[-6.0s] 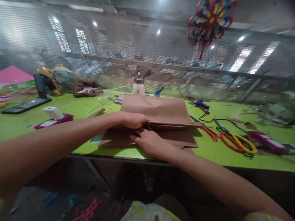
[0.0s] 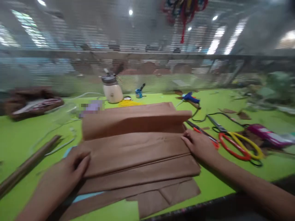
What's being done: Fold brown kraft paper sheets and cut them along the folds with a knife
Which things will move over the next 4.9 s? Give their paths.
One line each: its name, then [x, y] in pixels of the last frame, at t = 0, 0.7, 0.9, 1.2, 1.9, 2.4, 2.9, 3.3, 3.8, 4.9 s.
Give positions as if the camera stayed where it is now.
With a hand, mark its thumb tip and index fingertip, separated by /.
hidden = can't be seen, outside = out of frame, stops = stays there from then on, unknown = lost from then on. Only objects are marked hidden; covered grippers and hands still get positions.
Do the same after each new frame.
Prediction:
large folded brown kraft paper sheet: [135, 140] [142, 140] [137, 139] [136, 133] stops
right hand: [184, 138]/[185, 139] [182, 140]/[173, 133] [175, 141]/[160, 139] [177, 142]/[161, 138] [173, 126]/[168, 120] [167, 162]/[158, 148] [169, 155]/[162, 144] [168, 149]/[163, 136] [168, 145]/[163, 134] [156, 170]/[147, 155]

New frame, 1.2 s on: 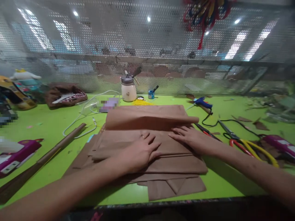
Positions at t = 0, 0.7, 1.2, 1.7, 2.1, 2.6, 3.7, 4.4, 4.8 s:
left hand: [159, 152]/[161, 144] [160, 151]/[163, 142] [159, 149]/[161, 139] [158, 147]/[158, 137] [156, 144]/[158, 134] stops
right hand: [185, 141]/[170, 135] [182, 126]/[177, 120] [174, 156]/[167, 143] [177, 150]/[170, 140] [176, 146]/[171, 134] [176, 142]/[172, 132] [164, 161]/[156, 148] [183, 171]/[174, 148] [207, 170]/[199, 147]

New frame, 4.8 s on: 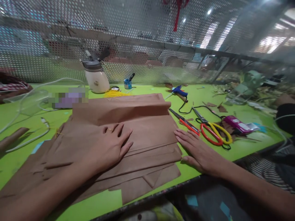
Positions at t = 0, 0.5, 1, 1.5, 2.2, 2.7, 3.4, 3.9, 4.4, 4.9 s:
orange and black utility knife: [186, 123] [186, 123] [186, 123] [186, 123] [186, 123] [186, 119] [192, 123] [194, 133] stops
left hand: [132, 142]/[131, 131] [131, 143]/[130, 133] [135, 148]/[133, 133] [82, 161]/[78, 142] [138, 126]/[137, 126] [140, 128]/[138, 120] [140, 128]/[141, 116] [145, 131]/[145, 126] [150, 136]/[145, 129] [150, 137]/[145, 129]
right hand: [182, 159]/[175, 138] [164, 150]/[156, 138] [138, 149]/[133, 135] [138, 149]/[133, 136] [157, 132]/[152, 132] [192, 122]/[189, 121] [202, 126]/[194, 122] [205, 139]/[193, 131] [204, 138]/[194, 132] [200, 137]/[191, 132]

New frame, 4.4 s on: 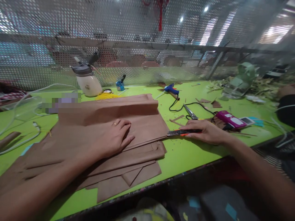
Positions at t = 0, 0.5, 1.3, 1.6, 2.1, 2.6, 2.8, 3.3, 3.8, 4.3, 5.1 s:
orange and black utility knife: [181, 133] [178, 132] [176, 136] [175, 137] [167, 139] [154, 145] [151, 146] [157, 147] [150, 148] [130, 155] [113, 165]
left hand: [134, 137]/[131, 130] [134, 137]/[131, 129] [134, 137]/[132, 130] [134, 137]/[131, 131] [133, 137]/[131, 131] [132, 136]/[131, 132] [132, 136]/[131, 132] [127, 138]/[128, 139] [120, 140]/[127, 138] stops
right hand: [187, 136]/[179, 130] [184, 135]/[176, 130] [181, 140]/[174, 133] [182, 141]/[175, 135] [173, 144]/[166, 137] [159, 149]/[154, 143] [156, 150]/[150, 143] [165, 152]/[159, 144] [155, 153]/[150, 146] [133, 161]/[131, 155] [116, 172]/[110, 162]

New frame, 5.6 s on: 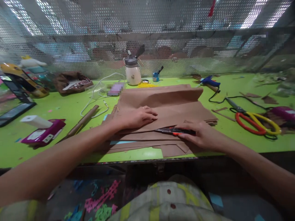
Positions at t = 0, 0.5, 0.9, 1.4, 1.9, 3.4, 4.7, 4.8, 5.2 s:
brown kraft paper strip: hidden hidden hidden hidden hidden hidden [167, 102] [167, 102] [168, 87]
orange and black utility knife: [174, 131] [165, 131] [156, 133] [145, 136] [136, 137] [216, 101] [222, 111] stops
left hand: [154, 120]/[159, 121] [152, 120]/[159, 122] [152, 121]/[159, 122] [152, 122]/[159, 122] [152, 122]/[158, 122] [164, 130]/[161, 116] [155, 110]/[153, 114] [155, 110]/[153, 113] [139, 107]/[142, 106]
right hand: [180, 133]/[174, 129] [170, 135]/[164, 130] [160, 137]/[155, 133] [150, 139]/[145, 136] [141, 140]/[138, 136] [219, 104]/[220, 97] [182, 146]/[165, 126] [182, 146]/[164, 127] [176, 130]/[163, 126]

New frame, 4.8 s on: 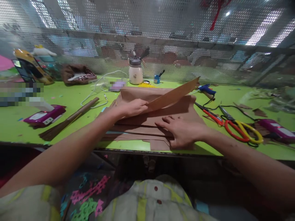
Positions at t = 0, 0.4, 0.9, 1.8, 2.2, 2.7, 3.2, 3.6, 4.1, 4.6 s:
large folded brown kraft paper sheet: [154, 107] [154, 107] [153, 104] [154, 94] [155, 99] [154, 98] [151, 98] [153, 106] [153, 104] [153, 107]
stack of brown kraft paper pieces: [145, 133] [145, 133] [142, 119] [146, 107] [144, 113] [142, 112] [143, 116] [148, 132] stops
brown kraft paper strip: [161, 102] [161, 87] [159, 162] [147, 132] [143, 133] [145, 128] [143, 124] hidden hidden hidden
left hand: [149, 108]/[148, 111] [133, 101]/[137, 101] [106, 165]/[123, 150] [126, 137]/[143, 132] [117, 137]/[134, 129] [143, 137]/[143, 125] [152, 125]/[145, 122] [131, 137]/[132, 134] [151, 133]/[153, 117] [143, 119]/[143, 110]
right hand: [169, 143]/[155, 124] [166, 129]/[155, 124] [163, 122]/[154, 122] [164, 110]/[164, 114] [162, 114]/[159, 115] [161, 112]/[160, 115] [160, 114]/[158, 117] [165, 129]/[154, 124] [161, 131]/[154, 124] [165, 134]/[161, 124]

